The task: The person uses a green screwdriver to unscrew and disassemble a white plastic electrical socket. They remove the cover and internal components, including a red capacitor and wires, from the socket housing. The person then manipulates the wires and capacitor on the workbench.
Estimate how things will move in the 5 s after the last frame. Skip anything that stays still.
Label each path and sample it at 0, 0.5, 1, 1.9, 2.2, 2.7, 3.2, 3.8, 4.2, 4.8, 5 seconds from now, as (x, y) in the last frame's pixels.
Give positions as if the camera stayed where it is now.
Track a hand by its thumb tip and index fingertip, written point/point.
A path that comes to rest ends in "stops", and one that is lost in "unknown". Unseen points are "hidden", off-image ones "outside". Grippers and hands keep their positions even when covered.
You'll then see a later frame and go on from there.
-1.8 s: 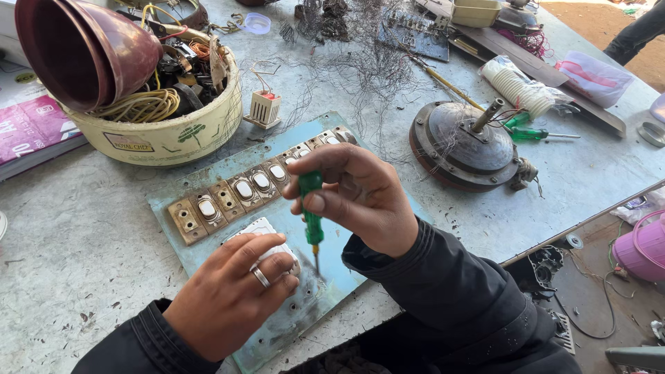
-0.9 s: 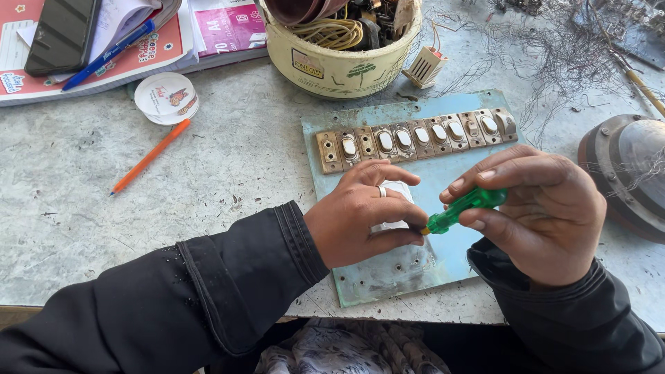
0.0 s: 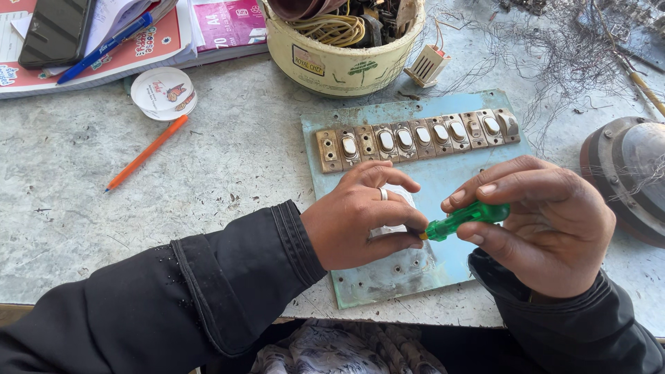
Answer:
green screwdriver: (453, 221) (454, 230) (450, 247) (451, 235) (448, 239) (448, 243) (454, 236) (482, 227) (522, 197) (504, 188) (440, 198)
white plastic socket module with knob: (393, 215) (392, 218) (395, 218) hidden hidden (397, 220) (396, 217) (392, 221) (403, 217) (414, 217) (414, 217)
left hand: (416, 252)/(425, 233) (414, 251)/(426, 236) (413, 257)/(426, 241) (418, 256)/(412, 239) (419, 260)/(407, 241) (415, 263)/(426, 247) (419, 263)/(415, 246) (404, 262)/(414, 243) (408, 261)/(398, 242) (400, 189)/(397, 176) (404, 194)/(403, 180)
right hand: (468, 227)/(489, 188) (482, 246)/(486, 203) (515, 267)/(484, 251) (493, 259)/(486, 231) (506, 258)/(488, 246) (506, 265)/(492, 251) (495, 255)/(490, 224) (495, 234)/(484, 197) (553, 181)/(555, 142) (466, 186)/(469, 162) (410, 207)/(417, 183)

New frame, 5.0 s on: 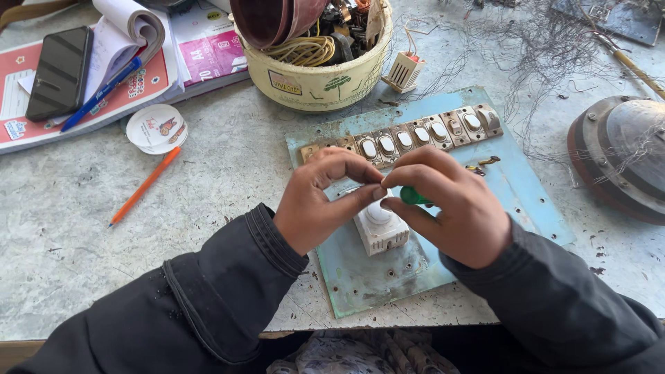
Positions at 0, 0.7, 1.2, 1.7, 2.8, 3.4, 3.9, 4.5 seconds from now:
green screwdriver: (412, 195) (505, 96) (502, 122) (480, 136) (432, 155) (412, 162) stops
white plastic socket module with knob: (380, 223) (380, 223) (367, 216) (349, 217) (337, 194) (341, 194) (346, 194) (356, 190)
light blue switchboard panel: (421, 196) (421, 196) (421, 196) (421, 196) (399, 212) stops
left hand: (380, 195)/(378, 181) (386, 265)/(380, 168) (365, 253)/(385, 182) (335, 257)/(375, 194) (302, 234)/(340, 166) (302, 233)/(342, 165) (303, 231)/(344, 166) (334, 231)/(346, 167)
right hand: (386, 207)/(388, 183) (490, 99)/(497, 86) (483, 121)/(478, 97) (458, 133)/(460, 97) (436, 157)/(452, 114) (418, 162)/(431, 134) (416, 165)/(429, 136) (406, 169)/(420, 134)

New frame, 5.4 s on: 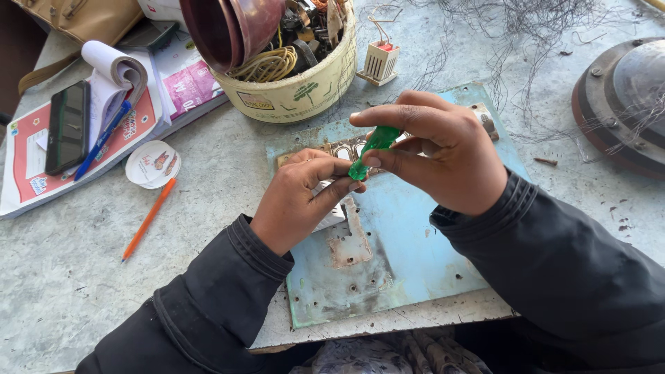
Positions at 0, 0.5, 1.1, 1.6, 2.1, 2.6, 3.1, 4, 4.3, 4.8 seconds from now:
green screwdriver: (369, 154) (352, 149) (350, 151) (357, 147) (357, 146) (356, 147) (352, 146) (354, 155) (359, 147) (359, 148)
white plastic socket module with knob: (324, 210) (317, 208) (317, 191) (319, 194) stops
left hand: (357, 186)/(361, 178) (351, 184)/(341, 180) (354, 192)/(344, 177) (344, 189)/(356, 175) (342, 190)/(352, 177) (346, 191)/(339, 178) (350, 191)/(332, 185) (348, 192)/(337, 181) (350, 194)/(343, 177) (349, 193)/(345, 175)
right hand: (371, 161)/(356, 120) (366, 153)/(328, 115) (360, 164)/(326, 123) (358, 155)/(339, 109) (359, 154)/(338, 101) (356, 159)/(328, 107) (360, 164)/(331, 108) (359, 165)/(340, 128) (372, 149)/(358, 121) (372, 144)/(363, 116)

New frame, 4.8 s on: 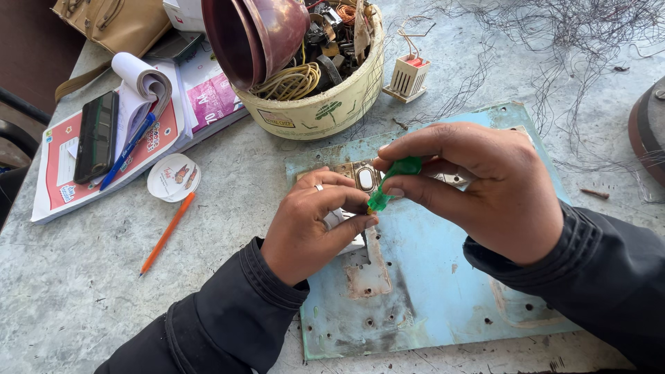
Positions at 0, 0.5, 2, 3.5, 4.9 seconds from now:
green screwdriver: (384, 189) (383, 189) (380, 190) (387, 193) (370, 198)
left hand: (372, 226)/(369, 207) (368, 222)/(369, 208) (372, 222)/(360, 208) (365, 230)/(372, 212) (372, 229)/(350, 217)
right hand: (399, 184)/(390, 153) (400, 182)/(388, 146) (393, 188)/(363, 140) (386, 208)/(396, 173) (384, 205)/(365, 171)

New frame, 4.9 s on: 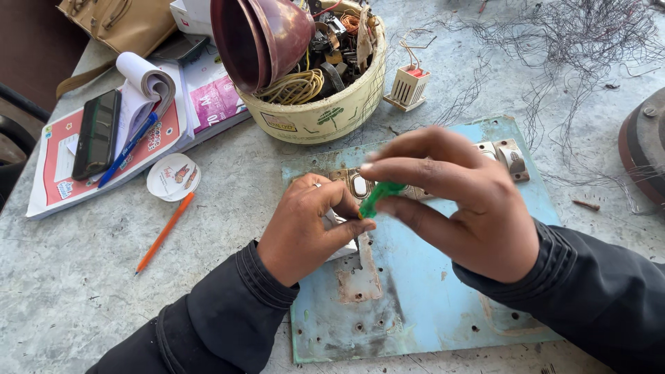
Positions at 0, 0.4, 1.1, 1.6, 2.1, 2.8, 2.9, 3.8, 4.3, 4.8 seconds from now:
left hand: (372, 231)/(351, 219) (378, 230)/(376, 206) (374, 234)/(368, 216) (372, 232)/(357, 219) (366, 232)/(372, 213) (370, 229)/(354, 218) (371, 229)/(353, 219) (370, 230)/(361, 217) (372, 233)/(352, 221) (363, 226)/(372, 213)
right hand: (389, 206)/(372, 172) (397, 201)/(371, 173) (392, 205)/(362, 169) (385, 214)/(378, 169) (391, 203)/(385, 165) (388, 206)/(372, 171) (390, 199)/(375, 166) (387, 201)/(377, 165) (388, 201)/(366, 171) (398, 179)/(376, 160)

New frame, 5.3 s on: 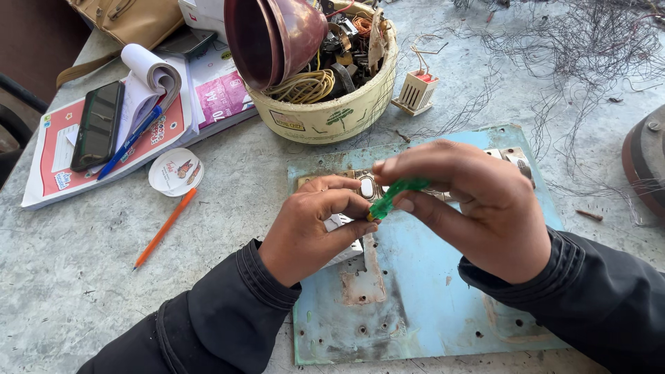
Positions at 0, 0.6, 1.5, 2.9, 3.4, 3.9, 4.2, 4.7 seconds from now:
left hand: (373, 232)/(370, 218) (375, 232)/(358, 224) (377, 230)/(361, 222) (377, 230)/(365, 223) (376, 232)/(371, 216) (371, 229)/(379, 212) (369, 230)/(377, 217) (371, 230)/(364, 214)
right hand: (403, 201)/(389, 171) (394, 212)/(382, 176) (402, 199)/(397, 149) (405, 197)/(379, 164) (412, 186)/(383, 168) (412, 184)/(394, 162) (410, 191)/(399, 158) (413, 188)/(388, 162)

